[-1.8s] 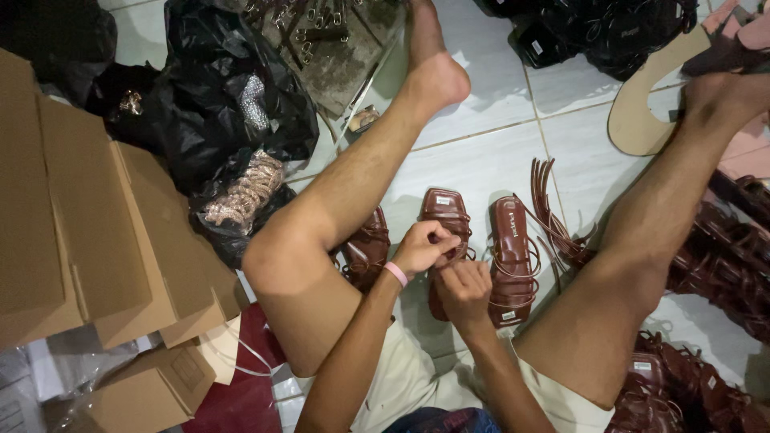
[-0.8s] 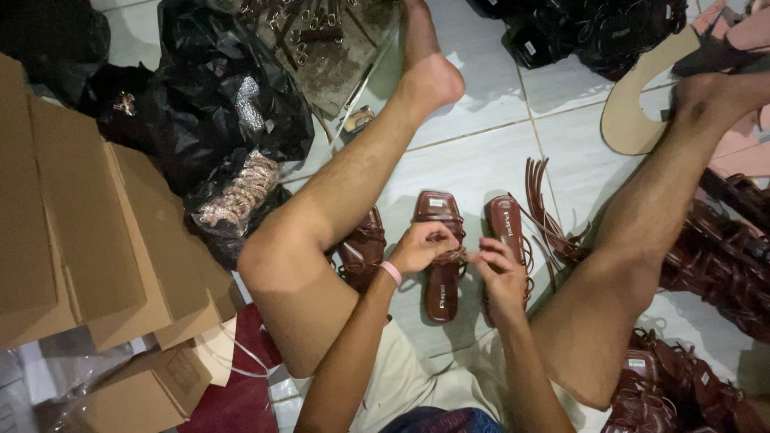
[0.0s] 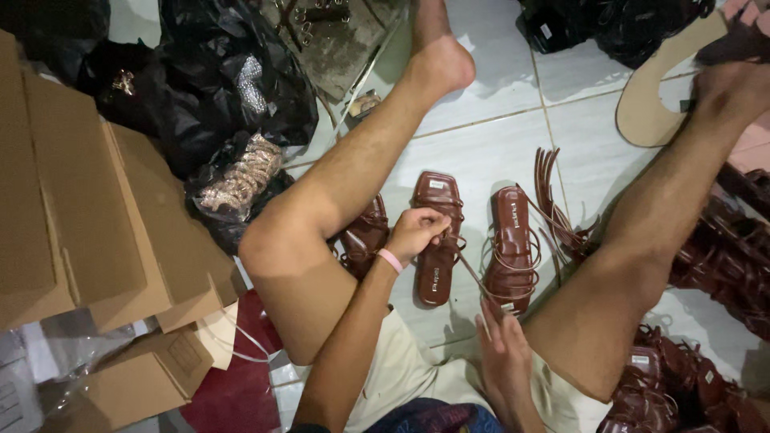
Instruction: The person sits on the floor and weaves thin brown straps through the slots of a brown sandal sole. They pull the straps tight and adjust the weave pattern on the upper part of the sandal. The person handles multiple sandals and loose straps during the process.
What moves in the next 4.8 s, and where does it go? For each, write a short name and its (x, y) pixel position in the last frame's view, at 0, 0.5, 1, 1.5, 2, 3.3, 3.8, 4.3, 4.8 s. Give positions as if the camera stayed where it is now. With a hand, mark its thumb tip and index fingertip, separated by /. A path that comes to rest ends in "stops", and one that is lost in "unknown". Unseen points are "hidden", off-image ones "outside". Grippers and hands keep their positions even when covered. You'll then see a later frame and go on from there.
thin brown strap: (472, 273) (470, 266) (472, 265) (462, 254) (465, 252) (459, 252) stops
left hand: (449, 223)/(449, 228) (453, 231)/(452, 234) (449, 247)/(449, 222) (447, 244)/(451, 233) (446, 248)/(449, 228) (444, 246)/(447, 236) (443, 248)/(448, 239) (446, 249)/(449, 240) (449, 253)/(450, 240)
right hand: (508, 325)/(500, 311) (469, 263)/(463, 253) (468, 263)/(463, 254) (456, 255)/(457, 240) (455, 256)/(461, 239) (471, 252)/(467, 245) (466, 257)/(464, 247) (469, 255)/(469, 249) (469, 262)/(463, 249)

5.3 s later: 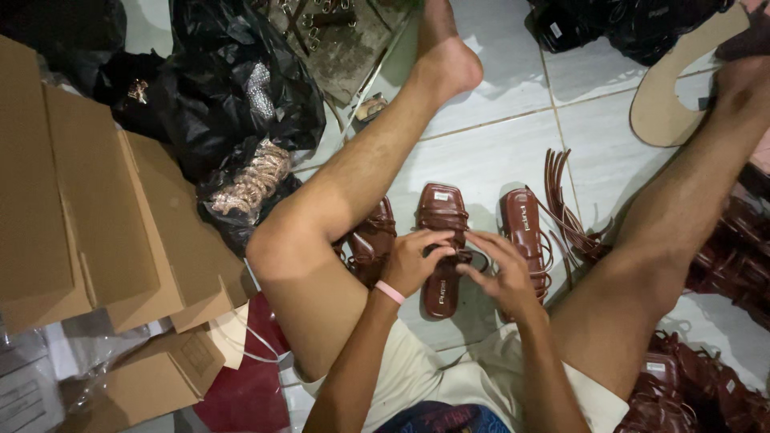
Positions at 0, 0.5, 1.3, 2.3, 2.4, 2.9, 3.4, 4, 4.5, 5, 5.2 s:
left hand: (452, 250)/(453, 233) (428, 239)/(431, 235) (454, 278)/(462, 271) (445, 260)/(451, 252) (446, 259)/(452, 251) (448, 259)/(454, 254) (443, 254)/(445, 248) (447, 257)/(449, 254) (454, 259)/(460, 239) (456, 265)/(454, 250) (455, 267)/(455, 252)
right hand: (463, 267)/(468, 238) (457, 259)/(463, 239) (465, 262)/(465, 239) (466, 258)/(466, 242) (466, 259)/(466, 243) (462, 261)/(462, 244) (475, 263)/(469, 243) (474, 262)/(467, 245) (467, 259)/(462, 250) (465, 254)/(461, 251) (467, 252)/(462, 252)

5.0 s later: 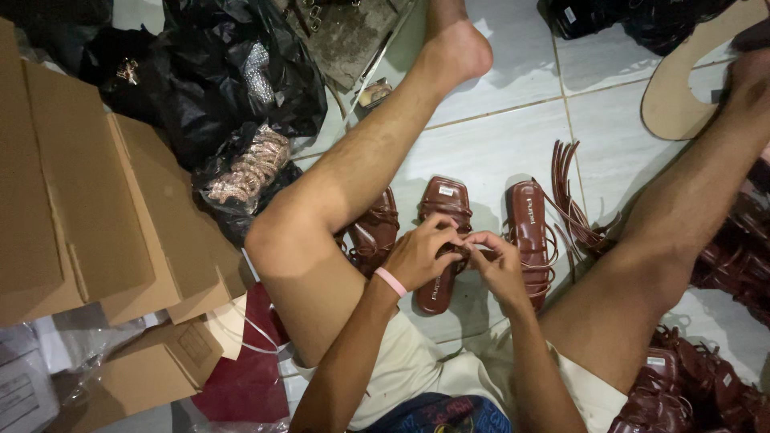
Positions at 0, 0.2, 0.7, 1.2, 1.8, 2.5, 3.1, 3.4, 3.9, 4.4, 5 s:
brown strappy sandal: (440, 244) (442, 245) (441, 246) (438, 245) (436, 248) (439, 248) (471, 261) (463, 255) (459, 246) (455, 242) (448, 240)
thin brown strap: (462, 245) (463, 247) (460, 246) (458, 251) (456, 248) (448, 248) (481, 263) (480, 256) (476, 246) (471, 243) (470, 243)
left hand: (458, 258)/(457, 243) (457, 260)/(458, 245) (451, 262)/(457, 229) (452, 259)/(454, 245) (454, 251)/(449, 238) (446, 241)/(439, 243) (450, 256)/(446, 224) (478, 276)/(481, 246) (469, 249)/(471, 236) (466, 246)/(467, 238) (470, 254)/(467, 232)
right hand: (467, 247)/(463, 244) (469, 245)/(464, 245) (475, 243)/(469, 229) (470, 248)/(466, 243) (466, 249)/(460, 237) (445, 254)/(450, 245) (471, 285)/(491, 231) (483, 266)/(493, 228) (483, 257)/(481, 247) (483, 249)/(485, 252) (480, 254)/(477, 240)

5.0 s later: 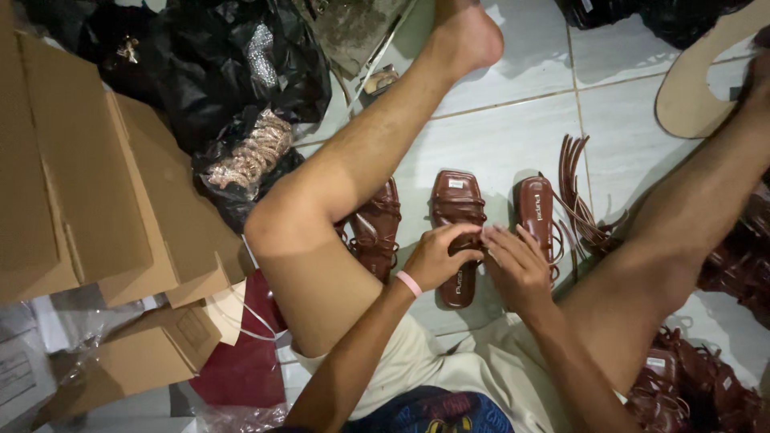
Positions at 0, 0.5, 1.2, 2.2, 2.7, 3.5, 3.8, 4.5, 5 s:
left hand: (477, 254)/(475, 231) (473, 240)/(473, 229) (470, 239)/(472, 235) (467, 247)/(474, 235) (472, 256)/(474, 245) (473, 252)/(474, 242) (472, 251)/(472, 241) (463, 257)/(465, 218) (460, 262)/(468, 223)

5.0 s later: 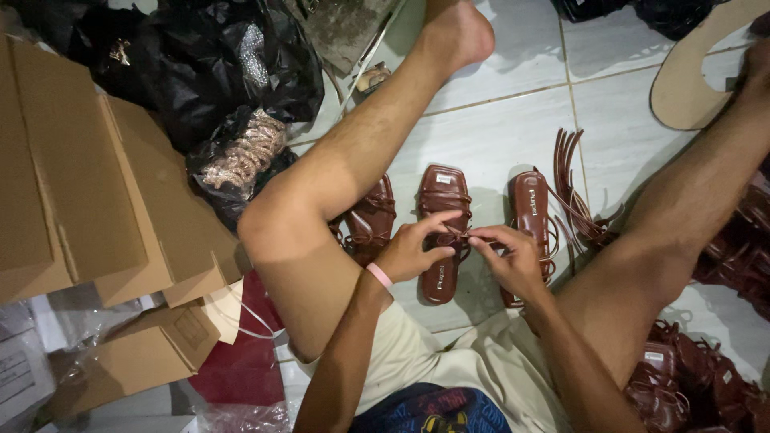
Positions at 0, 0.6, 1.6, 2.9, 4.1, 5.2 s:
brown strappy sandal: (442, 233) (442, 233) (444, 233) (443, 234) (432, 215) (469, 254)
thin brown strap: (461, 237) (463, 239) (464, 234) (455, 232) (479, 258) (479, 258)
left hand: (451, 253)/(458, 213) (456, 241)/(457, 229) (460, 248)/(467, 221) (454, 227)/(451, 228) (412, 183)/(406, 167) (462, 205)/(463, 191)
right hand: (473, 243)/(473, 232) (471, 243)/(472, 233) (473, 231)/(471, 216) (456, 239)/(461, 227) (574, 210)/(587, 192) (624, 204)/(633, 188)

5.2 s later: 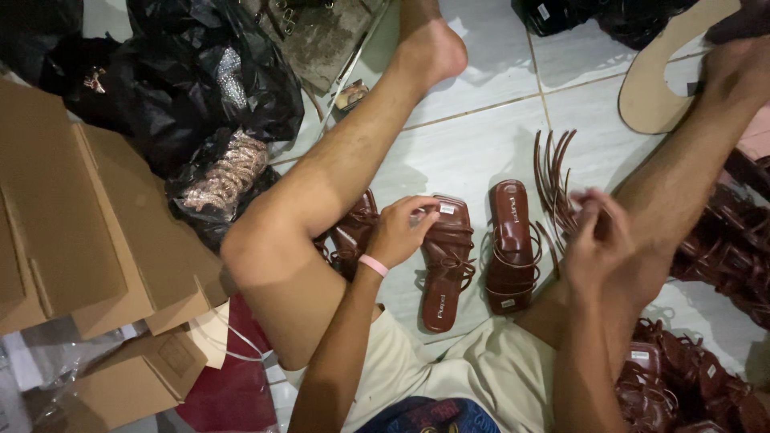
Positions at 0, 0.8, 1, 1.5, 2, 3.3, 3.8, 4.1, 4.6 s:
thin brown strap: (568, 207) (545, 171) (523, 167) (494, 182) (509, 171) (481, 189) (489, 203) (488, 195) (488, 196)
left hand: (436, 216)/(436, 202) (437, 221)/(436, 207) (437, 227)/(435, 207) (435, 221)/(432, 205) (431, 213)/(423, 194) (427, 193)/(433, 193) (417, 203)/(430, 182) (423, 212)/(441, 212) (439, 225)/(457, 208)
right hand: (587, 203)/(593, 187) (515, 193)/(532, 175) (498, 191)/(513, 170) (520, 195)/(509, 181) (514, 188)/(507, 175) (499, 196)/(501, 192) (510, 196)/(513, 190) (530, 188)/(527, 178) (543, 178)/(549, 169)

